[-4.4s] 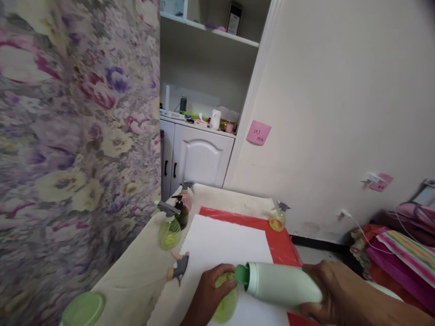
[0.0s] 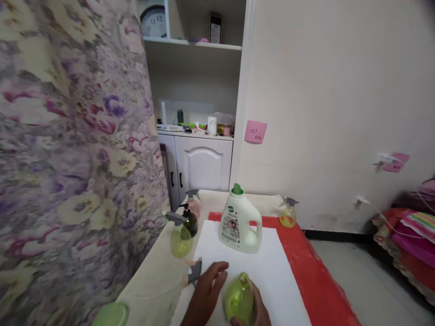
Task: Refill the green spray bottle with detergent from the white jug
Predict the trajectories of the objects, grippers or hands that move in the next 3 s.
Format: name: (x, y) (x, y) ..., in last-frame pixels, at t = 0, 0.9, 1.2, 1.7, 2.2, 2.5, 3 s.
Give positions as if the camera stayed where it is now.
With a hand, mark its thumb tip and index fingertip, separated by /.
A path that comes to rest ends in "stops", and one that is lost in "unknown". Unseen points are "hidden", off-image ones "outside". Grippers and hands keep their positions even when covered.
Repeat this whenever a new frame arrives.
green spray bottle: (239, 300) (266, 306) (264, 307) (260, 303) (259, 305) (261, 308) outside
gray trigger spray head with tube: (194, 271) (196, 272) (200, 267) (237, 256) (280, 261) (282, 279) (282, 295)
left hand: (222, 273)/(227, 267) (185, 284)/(195, 274) (193, 278)/(197, 269) (243, 263)/(226, 243) (277, 267)/(262, 255) (282, 288)/(269, 271) (282, 310)/(268, 289)
right hand: (236, 319)/(245, 278) (263, 320)/(270, 287) (263, 323)/(269, 287) (260, 324)/(265, 285) (257, 324)/(263, 284) outside/(265, 286) outside/(269, 302)

